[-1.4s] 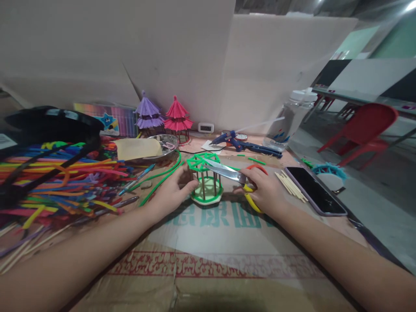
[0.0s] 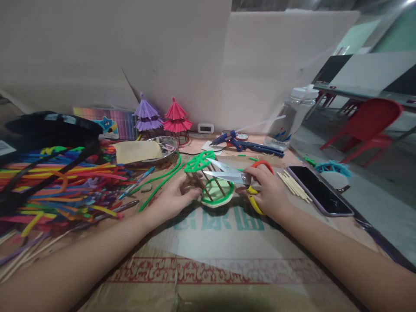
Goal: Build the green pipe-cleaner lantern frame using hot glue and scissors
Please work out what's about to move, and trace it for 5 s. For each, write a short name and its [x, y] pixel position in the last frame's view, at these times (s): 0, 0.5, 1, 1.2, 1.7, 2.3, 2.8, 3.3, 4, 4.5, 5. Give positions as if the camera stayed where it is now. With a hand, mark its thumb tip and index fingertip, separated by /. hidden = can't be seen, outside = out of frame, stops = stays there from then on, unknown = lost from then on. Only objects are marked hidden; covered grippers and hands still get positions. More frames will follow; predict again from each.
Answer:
scissors with red and yellow handles: [244, 177] [242, 176] [242, 176] [243, 176] [247, 171] [247, 175] [247, 174] [243, 176] [241, 177] [241, 179] [253, 169]
left hand: [203, 188]/[202, 182] [204, 192]/[204, 182] [203, 193]/[202, 186] [204, 193]/[202, 186] [204, 191]/[204, 180] [203, 188]/[198, 184] [202, 188]/[199, 169] [201, 186]/[199, 180] [201, 185]/[197, 183] [202, 186]/[198, 182] [201, 185]/[195, 179]
right hand: [241, 185]/[242, 173] [249, 184]/[243, 172] [247, 183]/[244, 172] [247, 181]/[245, 171] [241, 179]/[245, 170] [241, 181]/[245, 174] [241, 181]/[245, 173] [239, 183]/[243, 174] [238, 184]/[241, 177] [239, 188]/[243, 183] [243, 176]/[249, 167]

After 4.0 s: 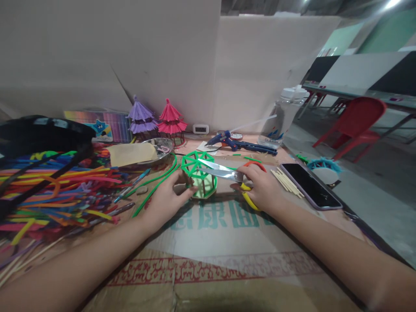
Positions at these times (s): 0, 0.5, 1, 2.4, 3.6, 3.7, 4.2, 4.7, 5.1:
green pipe-cleaner lantern frame: [200, 174] [199, 175] [199, 176] [195, 171] [195, 172] [195, 172] [195, 172] [198, 176] [201, 183]
scissors with red and yellow handles: [235, 176] [236, 177] [247, 167] [236, 175] [236, 175] [236, 175] [236, 175] [237, 173] [239, 173]
right hand: [233, 183]/[236, 176] [234, 186]/[238, 181] [237, 175]/[243, 165] [232, 183]/[237, 176] [233, 183]/[237, 175] [233, 182]/[237, 176] [233, 182]/[238, 177] [235, 181]/[238, 172] [237, 178]/[240, 168]

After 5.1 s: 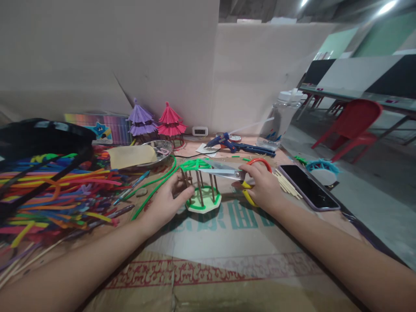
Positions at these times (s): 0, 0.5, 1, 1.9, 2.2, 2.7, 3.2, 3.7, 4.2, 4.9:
green pipe-cleaner lantern frame: [200, 185] [201, 186] [197, 177] [197, 194] [199, 196] [203, 181] [205, 184] stops
left hand: [194, 186]/[192, 182] [195, 186]/[194, 181] [195, 186]/[188, 180] [193, 189]/[195, 178] [190, 195]/[199, 183] [194, 189]/[195, 182] [199, 189]/[199, 182] [200, 193]/[200, 185] [201, 193]/[202, 184] [198, 191]/[198, 184]

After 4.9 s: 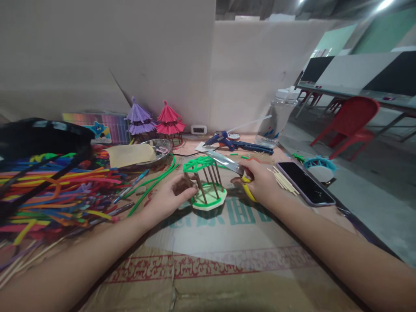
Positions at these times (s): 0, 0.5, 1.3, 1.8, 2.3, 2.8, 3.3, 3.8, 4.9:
green pipe-cleaner lantern frame: [205, 183] [197, 174] [201, 175] [201, 176] [204, 180] [201, 179] stops
scissors with red and yellow handles: [240, 171] [239, 168] [238, 169] [234, 173] stops
left hand: [197, 188]/[196, 181] [192, 183]/[184, 172] [194, 185]/[193, 172] [193, 185]/[191, 178] [195, 189]/[193, 183] [195, 190]/[195, 179] [195, 191]/[193, 179] stops

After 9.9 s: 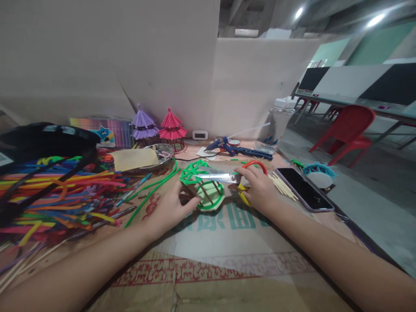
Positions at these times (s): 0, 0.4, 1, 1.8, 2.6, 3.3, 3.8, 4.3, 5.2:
green pipe-cleaner lantern frame: [203, 185] [203, 185] [202, 184] [197, 178] [204, 187] [204, 190] [204, 190] [203, 187] [207, 194]
left hand: [198, 196]/[195, 187] [197, 197]/[195, 186] [197, 195]/[193, 188] [193, 188]/[188, 180] [198, 193]/[195, 185] [198, 193]/[196, 183] [196, 194]/[195, 183] [195, 192]/[195, 178] [197, 197]/[194, 181]

